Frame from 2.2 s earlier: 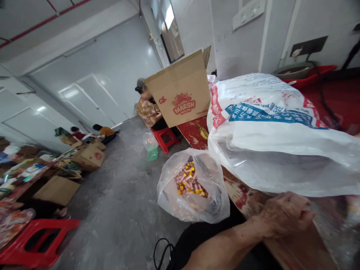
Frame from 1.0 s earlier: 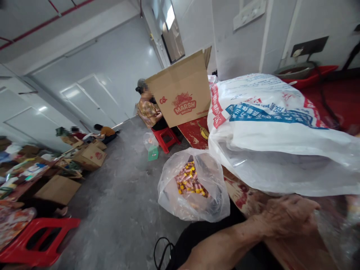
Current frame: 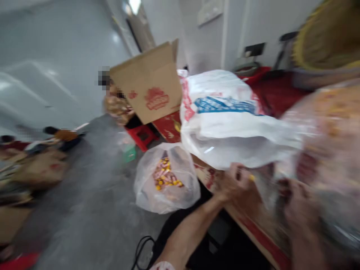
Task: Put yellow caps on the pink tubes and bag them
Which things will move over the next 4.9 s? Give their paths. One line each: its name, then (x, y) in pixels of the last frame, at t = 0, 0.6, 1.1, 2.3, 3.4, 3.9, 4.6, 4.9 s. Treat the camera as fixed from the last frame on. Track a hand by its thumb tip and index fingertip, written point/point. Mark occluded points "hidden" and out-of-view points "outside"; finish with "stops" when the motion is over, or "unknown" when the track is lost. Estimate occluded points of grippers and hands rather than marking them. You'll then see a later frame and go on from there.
left hand: (245, 172)/(245, 169) (248, 168)/(244, 167) (258, 178)/(257, 182) (251, 169)/(246, 169) (251, 169)/(246, 169) (252, 169)/(245, 169) (251, 173)/(242, 165) (250, 178)/(247, 168)
right hand: (288, 176)/(283, 183) (295, 177)/(283, 179) (295, 176)/(281, 177) unknown

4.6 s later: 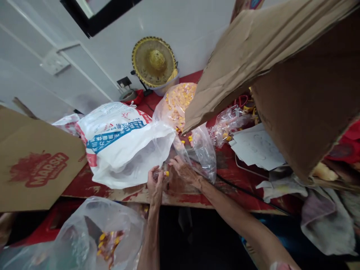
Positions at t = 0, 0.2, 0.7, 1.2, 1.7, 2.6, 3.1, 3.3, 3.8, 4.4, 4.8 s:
pink tube with yellow cap: (163, 173) (165, 173) (160, 175) (161, 177) (162, 178) (166, 175) (181, 177) (181, 177) (180, 180) (167, 178) (165, 178)
left hand: (162, 169)/(158, 166) (166, 171)/(163, 166) (161, 171)/(157, 169) (165, 172)/(164, 169) (165, 174)/(161, 169) (168, 173)/(164, 172) (183, 175)/(181, 173) (183, 175)/(181, 175) (181, 178)/(179, 178) (167, 175)/(164, 177) (165, 172)/(163, 176)
right hand: (175, 162)/(170, 162) (174, 164)/(169, 165) (175, 163)/(170, 164) (173, 164)/(170, 165) (172, 163)/(172, 165) (171, 162)/(169, 164) (169, 157)/(168, 160) (169, 157)/(167, 160) (168, 160)/(165, 162) (171, 157)/(171, 161) (171, 158)/(172, 162)

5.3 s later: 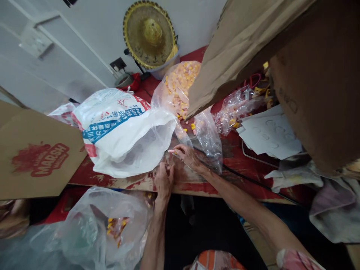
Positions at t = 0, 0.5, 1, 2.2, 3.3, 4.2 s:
pink tube with yellow cap: (172, 151) (173, 152) (172, 152) (168, 159) (170, 163) hidden
left hand: (170, 164)/(167, 166) (171, 164)/(167, 167) (171, 166)/(169, 170) (144, 157)/(142, 156) (169, 163)/(166, 164) (173, 160)/(171, 161)
right hand: (173, 150)/(173, 153) (172, 150)/(174, 154) (172, 150)/(174, 154) (168, 161)/(167, 162) (172, 160)/(169, 161) (187, 142)/(183, 141)

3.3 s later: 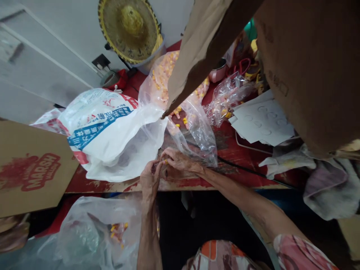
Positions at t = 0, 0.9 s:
right hand: (166, 157)/(163, 159) (180, 138)/(175, 137)

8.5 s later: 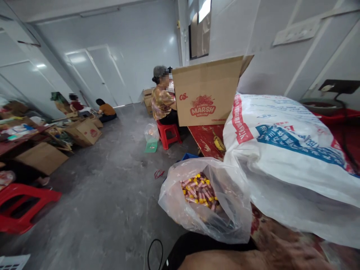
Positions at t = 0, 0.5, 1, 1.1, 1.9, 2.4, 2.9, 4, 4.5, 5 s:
pink tube with yellow cap: hidden hidden hidden hidden (311, 253) (314, 266) (320, 264) hidden hidden hidden

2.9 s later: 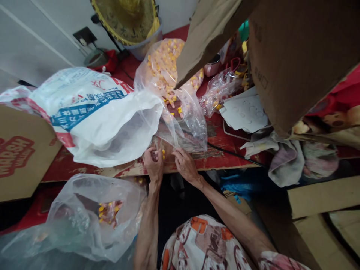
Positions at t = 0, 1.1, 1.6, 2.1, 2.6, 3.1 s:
left hand: (160, 149)/(157, 150) (165, 152)/(166, 151) unknown
right hand: (176, 156)/(168, 154) (174, 159)/(171, 157) (133, 190)/(121, 186) (141, 155)/(141, 149) (176, 136)/(173, 132) (177, 116)/(174, 112)

